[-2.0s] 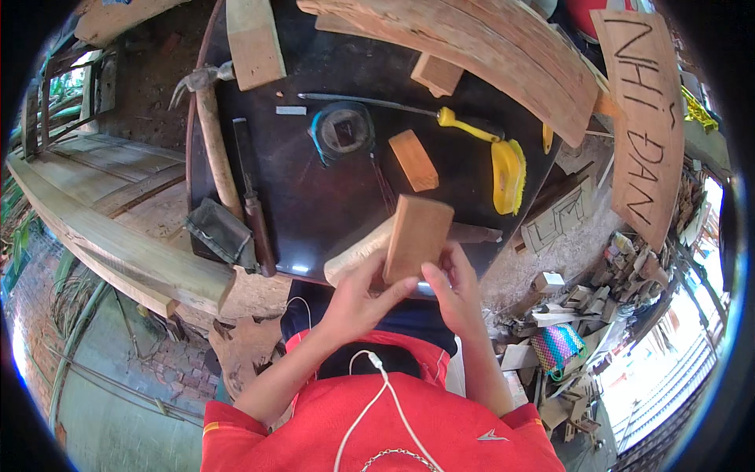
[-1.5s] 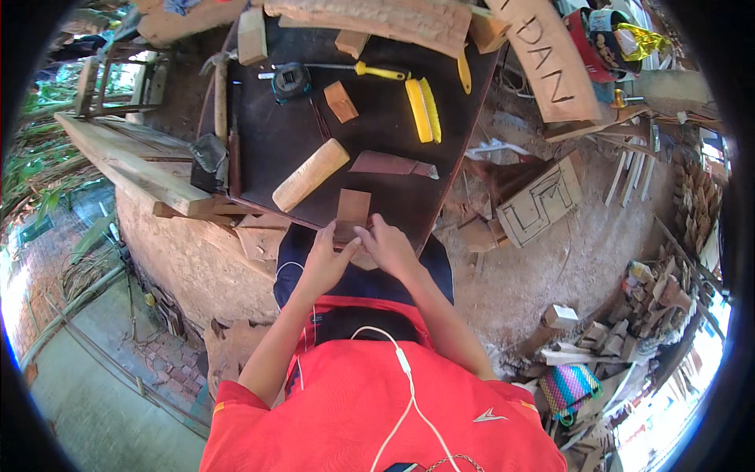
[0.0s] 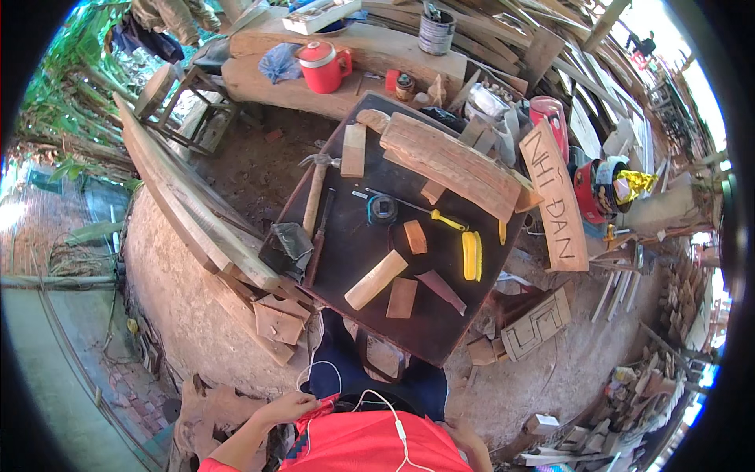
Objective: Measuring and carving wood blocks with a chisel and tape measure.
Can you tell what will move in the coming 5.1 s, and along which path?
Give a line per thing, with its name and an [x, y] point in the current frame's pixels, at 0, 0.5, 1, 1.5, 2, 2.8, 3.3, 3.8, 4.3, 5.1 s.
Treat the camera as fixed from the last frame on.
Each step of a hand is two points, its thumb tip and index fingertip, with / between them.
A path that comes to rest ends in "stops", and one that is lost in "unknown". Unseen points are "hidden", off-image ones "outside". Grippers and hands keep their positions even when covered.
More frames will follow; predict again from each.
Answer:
round cookie tin with gold foil bag: [613, 185] [613, 185] [613, 185] [613, 185] [613, 185] [613, 185] [613, 185] [609, 187] [618, 191] [612, 279]
left hand: [320, 399]/[313, 409] [396, 408]/[413, 400] [349, 399]/[358, 401] [405, 396]/[419, 400] [512, 396]/[521, 397] [506, 320]/[498, 323] [468, 314]/[465, 310] [472, 319]/[466, 313] [469, 321]/[461, 313] [477, 317]/[472, 310]
right hand: [435, 418]/[439, 423] [452, 372]/[451, 382] [418, 303]/[417, 294] [453, 318]/[455, 309] [497, 325]/[493, 324] [491, 324]/[484, 326] [552, 289]/[549, 286] [611, 208]/[603, 205] [624, 212]/[616, 208] [601, 316]/[596, 312]

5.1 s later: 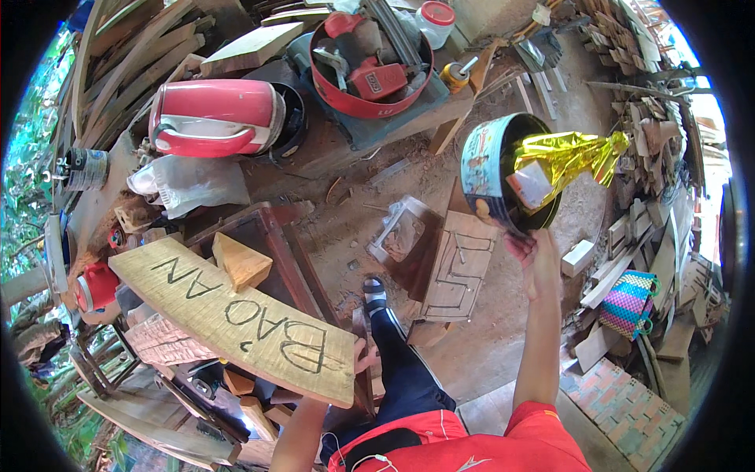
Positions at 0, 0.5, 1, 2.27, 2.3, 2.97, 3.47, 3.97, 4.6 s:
round cookie tin with gold foil bag: [511, 173] [509, 216] [495, 212] [400, 43] [401, 40] [363, 47] stops
red and white electric kettle: [217, 118] [217, 118] [217, 118] [217, 118] [217, 118] [217, 118] [228, 100] [238, 41] [226, 96]
left hand: [372, 350]/[359, 352] [371, 348]/[359, 352] [376, 350]/[367, 348] [392, 346]/[390, 328] [394, 347]/[392, 329] [400, 343]/[389, 336] [409, 349]/[395, 339] [392, 349]/[393, 331] [365, 353]/[375, 327]
right hand: [534, 227]/[524, 219] [520, 265]/[513, 259] [512, 263]/[505, 253] [437, 69]/[422, 75] [438, 68]/[423, 76] [280, 116]/[300, 110] [234, 90]/[242, 86] outside [236, 98]/[246, 92]

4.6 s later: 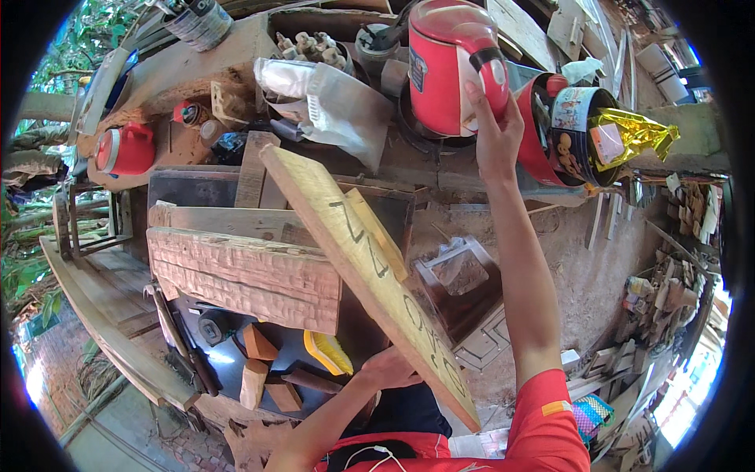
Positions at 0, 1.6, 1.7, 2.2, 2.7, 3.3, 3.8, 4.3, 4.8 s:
red and white electric kettle: [455, 68] [423, 67] stops
left hand: [413, 370]/[428, 349] [437, 365]/[422, 350] [436, 366]/[421, 350] [392, 409]/[397, 384] [163, 322]/[162, 313] [161, 265]/[157, 255] [168, 275]/[162, 263] [181, 280]/[169, 263] [183, 281]/[169, 263]
right hand: [475, 84]/[475, 82] [512, 165]/[531, 137] [522, 174]/[541, 146] [515, 402]/[533, 384] [307, 391]/[310, 379] [284, 321]/[300, 320] [299, 325]/[310, 319] [307, 328]/[327, 317] [306, 327]/[328, 317]

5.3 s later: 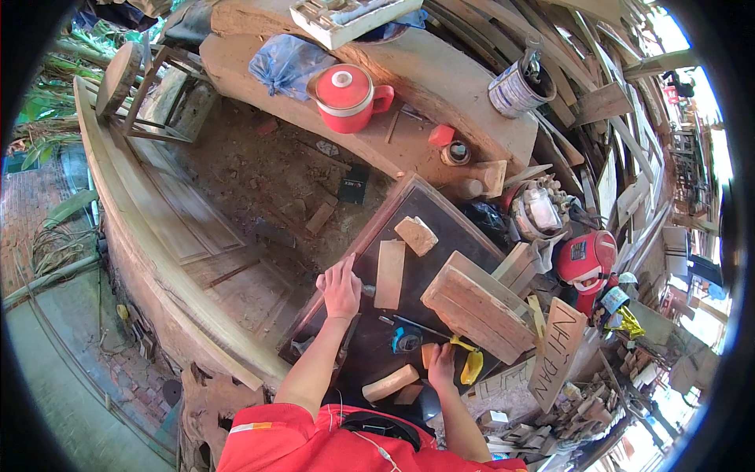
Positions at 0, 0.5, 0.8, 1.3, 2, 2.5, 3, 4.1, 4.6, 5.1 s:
left hand: [352, 276]/[350, 255] [356, 275]/[353, 252] [357, 274]/[354, 252] [359, 273]/[354, 251] [343, 275]/[341, 253] [337, 270]/[337, 249] [334, 263]/[336, 243] outside/[428, 458] outside outside
right hand: [434, 346]/[442, 345] [438, 344]/[445, 342] [438, 342]/[445, 343] [439, 341]/[448, 338] [426, 344]/[434, 342] [421, 342]/[432, 340] [420, 335]/[430, 333] [425, 378]/[424, 370] [450, 421]/[448, 413] [443, 421]/[442, 414]

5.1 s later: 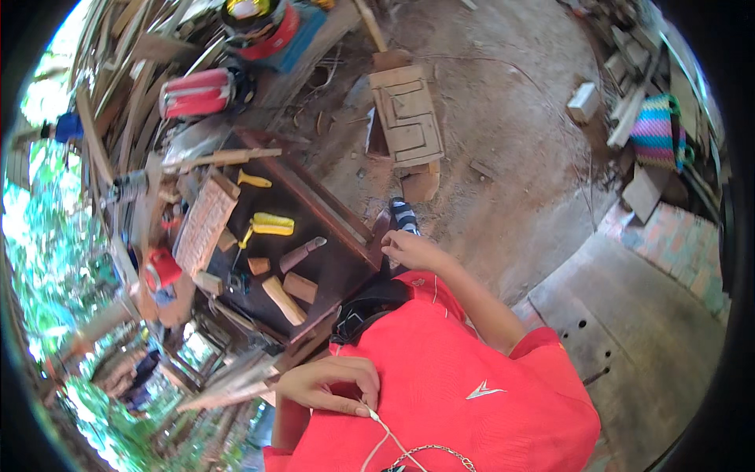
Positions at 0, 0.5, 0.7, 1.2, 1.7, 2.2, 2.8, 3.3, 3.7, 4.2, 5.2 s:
left hand: [366, 414]/[374, 406] [386, 412]/[396, 407] [392, 410]/[400, 403] [396, 403]/[403, 397] [371, 410]/[377, 402] [323, 434]/[324, 430] [337, 366]/[347, 373] [365, 381]/[378, 385] [356, 346]/[360, 356] [359, 333]/[358, 335] [340, 313]/[343, 320]
right hand: [384, 250]/[386, 243] [397, 250]/[397, 243] [399, 253]/[399, 246] [401, 258]/[403, 252] [400, 268]/[402, 260] [392, 288]/[400, 273] [401, 328]/[411, 322] [418, 312]/[426, 306] unknown

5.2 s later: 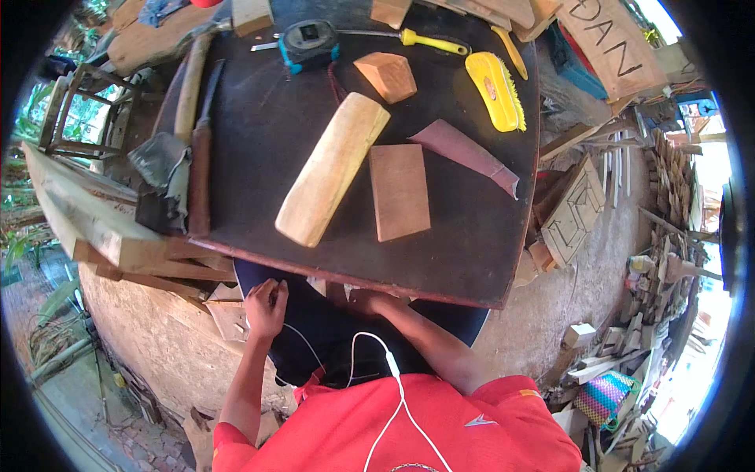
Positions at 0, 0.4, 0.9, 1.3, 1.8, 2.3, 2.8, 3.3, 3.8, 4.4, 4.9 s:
left hand: [282, 284]/[274, 298] [289, 274]/[287, 281] [291, 300]/[292, 293] [308, 318]/[312, 309] [314, 336]/[317, 325] [281, 373]/[280, 362] [272, 359]/[265, 346] [255, 370]/[251, 361] [242, 353]/[236, 341] [296, 381]/[295, 385] [337, 368]/[321, 376]
right hand: [350, 302]/[357, 295] [367, 304]/[373, 291] [381, 332]/[378, 312] [405, 337]/[397, 321] [420, 354]/[410, 343] [383, 302]/[370, 286] [275, 338]/[266, 327] [244, 369]/[240, 361] [286, 354]/[276, 340] [350, 345]/[338, 333] [340, 369]/[327, 353]

